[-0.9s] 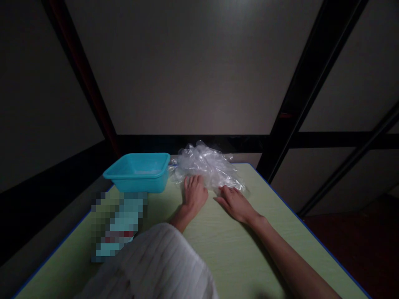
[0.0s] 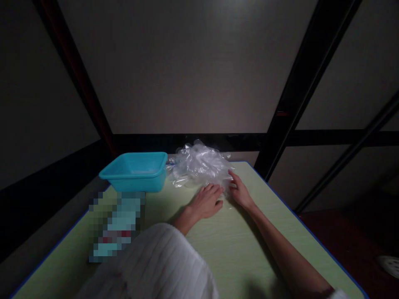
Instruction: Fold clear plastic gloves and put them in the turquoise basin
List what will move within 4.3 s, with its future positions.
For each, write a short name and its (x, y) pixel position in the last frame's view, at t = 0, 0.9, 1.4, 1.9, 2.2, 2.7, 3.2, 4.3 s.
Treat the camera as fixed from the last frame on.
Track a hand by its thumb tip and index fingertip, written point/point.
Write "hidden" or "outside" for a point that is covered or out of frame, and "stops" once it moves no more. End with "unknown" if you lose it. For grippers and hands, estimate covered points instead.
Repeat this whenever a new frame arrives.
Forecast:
clear plastic glove: (221, 189) (226, 178) (223, 188) (234, 217) (214, 270) (216, 258) (218, 249) (203, 243)
pile of clear plastic gloves: (199, 164) (199, 164) (199, 164) (199, 164) (199, 164) (202, 170) (208, 165) (199, 163)
left hand: (222, 201)/(224, 190) (213, 190)/(212, 184) (200, 210)/(208, 201) (186, 260)/(195, 259) (186, 234)/(186, 219) (182, 245)/(193, 230) (180, 246)/(193, 232) (175, 235)/(192, 224)
right hand: (232, 191)/(226, 171) (228, 189)/(222, 192) (223, 205)/(213, 201) (209, 220)/(206, 225) (194, 228)/(198, 230) (214, 189)/(220, 172) (233, 165)/(231, 161) (213, 217)/(210, 222)

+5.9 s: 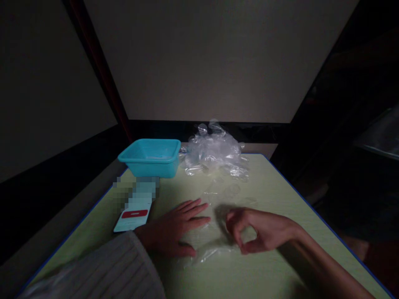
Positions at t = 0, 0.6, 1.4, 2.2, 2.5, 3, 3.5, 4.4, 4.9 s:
clear plastic glove: (217, 228) (223, 239) (220, 233) (219, 234) (222, 232) (226, 240) (227, 244) (227, 239) (223, 237)
left hand: (197, 260)/(212, 221) (216, 256)/(224, 244) (214, 293)/(234, 266) outside/(256, 292) (229, 286)/(243, 253) (213, 253)/(218, 217) (213, 255)/(220, 217) (202, 263)/(211, 220) (206, 237)/(212, 210)
right hand: (240, 254)/(245, 256) (212, 217)/(197, 208) (214, 207)/(208, 191) (214, 207)/(209, 191) (214, 207)/(209, 190) (215, 204)/(208, 188) (212, 211)/(211, 191) (227, 197)/(226, 182) (210, 209)/(203, 193)

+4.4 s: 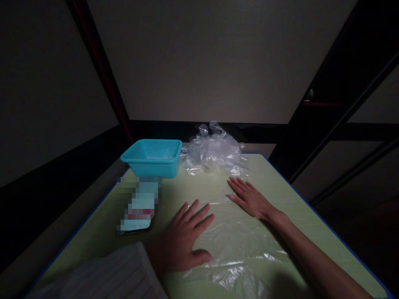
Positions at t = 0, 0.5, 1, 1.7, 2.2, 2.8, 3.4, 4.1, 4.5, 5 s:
clear plastic glove: (229, 237) (225, 235) (225, 233) (226, 233) (225, 234) (223, 224) (223, 224) (224, 225) (223, 221) (223, 221)
left hand: (206, 260)/(214, 219) (209, 235)/(215, 209) (212, 244)/(214, 212) (210, 239)/(214, 207) (211, 233)/(216, 209) (200, 224)/(203, 199) (213, 241)/(223, 222) (210, 251)/(218, 220) (206, 247)/(216, 217) (206, 248)/(215, 218)
right hand: (228, 196)/(227, 182) (212, 208)/(205, 193) (216, 203)/(213, 187) (222, 197)/(217, 184) (218, 202)/(214, 187) (224, 194)/(222, 181) (221, 214)/(207, 200) (225, 210)/(217, 193) (241, 241)/(222, 194) (257, 250)/(232, 196)

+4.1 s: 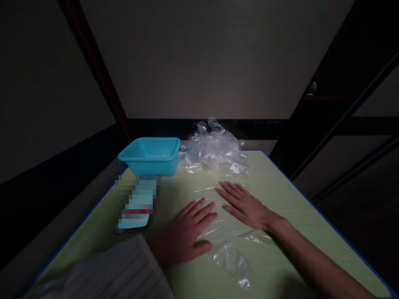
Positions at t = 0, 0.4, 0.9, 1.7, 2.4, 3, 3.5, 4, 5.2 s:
clear plastic glove: (223, 223) (222, 219) (222, 219) (223, 220) (220, 221) (214, 219) (212, 212) (214, 209) (217, 212)
left hand: (208, 249)/(217, 218) (204, 245)/(214, 215) (205, 245)/(214, 216) (205, 247)/(214, 216) (188, 230)/(199, 217) (188, 258)/(194, 237) (183, 242)/(195, 231) (186, 233)/(196, 221) (194, 277)/(211, 235)
right hand: (224, 208)/(216, 191) (240, 239)/(221, 191) (256, 248)/(231, 193) outside/(206, 224) (233, 279)/(230, 259) (253, 281)/(247, 287) (235, 230)/(232, 237) (238, 203)/(234, 205) (212, 226)/(207, 200)

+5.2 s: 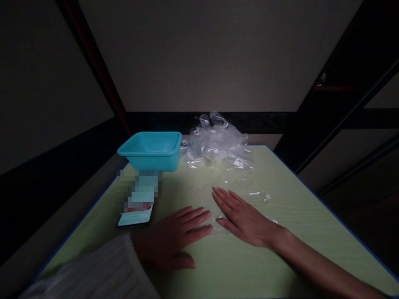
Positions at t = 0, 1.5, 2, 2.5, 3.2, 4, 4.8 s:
clear plastic glove: (221, 208) (222, 210) (229, 216) (228, 217) (228, 219) (226, 219) (226, 233)
left hand: (199, 274)/(215, 231) (195, 253)/(209, 216) (194, 253)/(210, 220) (196, 253)/(210, 223) (196, 252)/(208, 224) (195, 247)/(206, 224) (206, 283)/(228, 260)
right hand: (216, 222)/(210, 196) (225, 224)/(220, 194) (236, 184)/(232, 179) (244, 177)/(235, 177) (235, 191)/(226, 192) (252, 195)/(234, 192) (229, 203)/(211, 191)

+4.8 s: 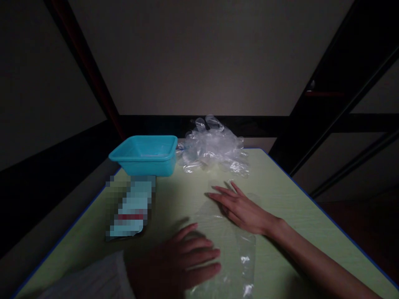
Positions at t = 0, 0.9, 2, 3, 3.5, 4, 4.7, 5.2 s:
clear plastic glove: (223, 241) (220, 237) (223, 229) stops
left hand: (203, 298)/(226, 272) (190, 238)/(201, 219) (185, 229)/(196, 219) stops
right hand: (226, 209)/(207, 197) (237, 203)/(216, 193) (238, 198)/(227, 197) (244, 215)/(242, 215) (238, 214)/(244, 215) (227, 215)/(239, 214) (228, 209)/(238, 210) (237, 221)/(243, 226)

